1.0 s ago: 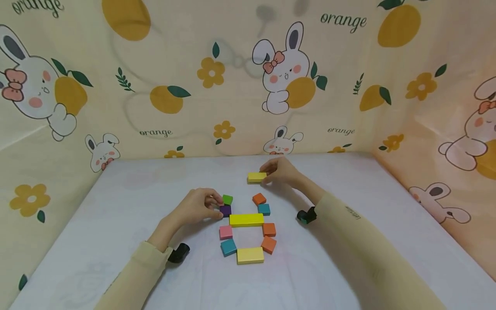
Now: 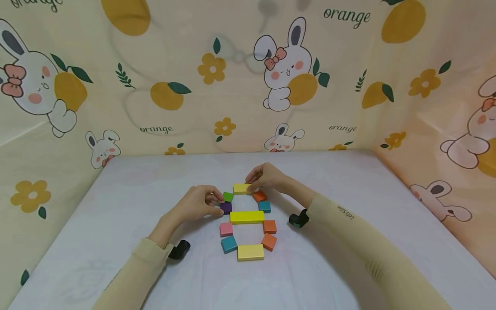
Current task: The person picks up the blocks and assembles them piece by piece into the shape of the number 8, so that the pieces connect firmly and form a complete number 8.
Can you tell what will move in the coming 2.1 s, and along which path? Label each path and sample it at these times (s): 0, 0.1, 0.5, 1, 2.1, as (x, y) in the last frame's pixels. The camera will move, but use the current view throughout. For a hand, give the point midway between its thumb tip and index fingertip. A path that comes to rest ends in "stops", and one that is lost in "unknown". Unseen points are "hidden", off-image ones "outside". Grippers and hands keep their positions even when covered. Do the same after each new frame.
left hand: (229, 207) (228, 206) (229, 207) (229, 207) (229, 194)

